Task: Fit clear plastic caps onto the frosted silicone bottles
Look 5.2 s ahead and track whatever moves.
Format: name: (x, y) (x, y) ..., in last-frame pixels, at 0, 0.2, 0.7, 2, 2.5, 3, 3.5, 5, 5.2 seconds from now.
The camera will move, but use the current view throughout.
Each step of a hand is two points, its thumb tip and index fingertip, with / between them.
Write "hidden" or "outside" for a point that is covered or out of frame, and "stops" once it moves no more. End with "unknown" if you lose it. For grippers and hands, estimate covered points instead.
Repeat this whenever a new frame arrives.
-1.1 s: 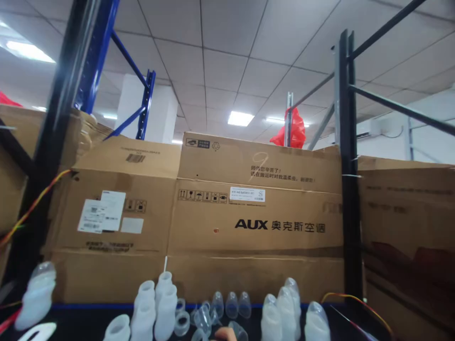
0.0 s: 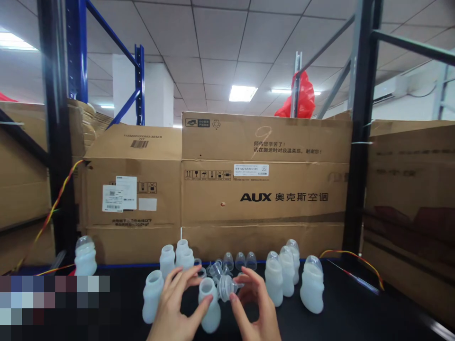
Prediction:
frosted silicone bottle: (209, 306) (222, 318) (226, 327) (226, 322) (226, 323) (217, 308) (221, 307) (243, 339) (243, 340)
clear nipple with screw collar: (227, 288) (227, 293) (226, 296) (225, 295) (226, 296) (216, 285) (219, 285) (242, 306) (242, 308)
left hand: (205, 294)/(200, 269) (218, 319)/(215, 283) (220, 334)/(218, 283) (223, 325)/(220, 276) (228, 324)/(217, 276) (216, 307)/(209, 268) (219, 308)/(217, 277) outside/(240, 313) outside/(241, 311)
right hand: (235, 292)/(241, 271) (236, 297)/(241, 267) (235, 299)/(231, 265) (229, 308)/(223, 283) (220, 323)/(220, 288) (233, 295)/(239, 307) (222, 329)/(214, 293) (243, 289)/(239, 292) (241, 292)/(237, 297)

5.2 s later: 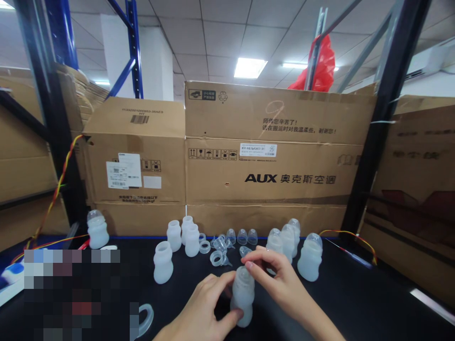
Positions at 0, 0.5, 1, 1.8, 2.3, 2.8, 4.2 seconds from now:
frosted silicone bottle: (242, 299) (243, 300) (243, 300) (229, 279) (222, 292) hidden (227, 289)
clear nipple with screw collar: (244, 275) (245, 276) (246, 275) (245, 264) (245, 275) (251, 288) (229, 265)
clear plastic dome cap: (245, 252) (245, 252) (245, 252) (245, 252) (245, 252) (245, 252) (233, 256)
left hand: (236, 317)/(243, 277) (236, 317)/(242, 277) (236, 315)/(244, 279) (225, 287)/(231, 264) (219, 271)/(229, 273) unknown
right hand: (244, 262)/(240, 265) (244, 266)/(243, 270) (244, 268)/(243, 269) (248, 255)/(252, 265) (243, 268)/(238, 259) (235, 289)/(249, 291) (236, 269)/(233, 243)

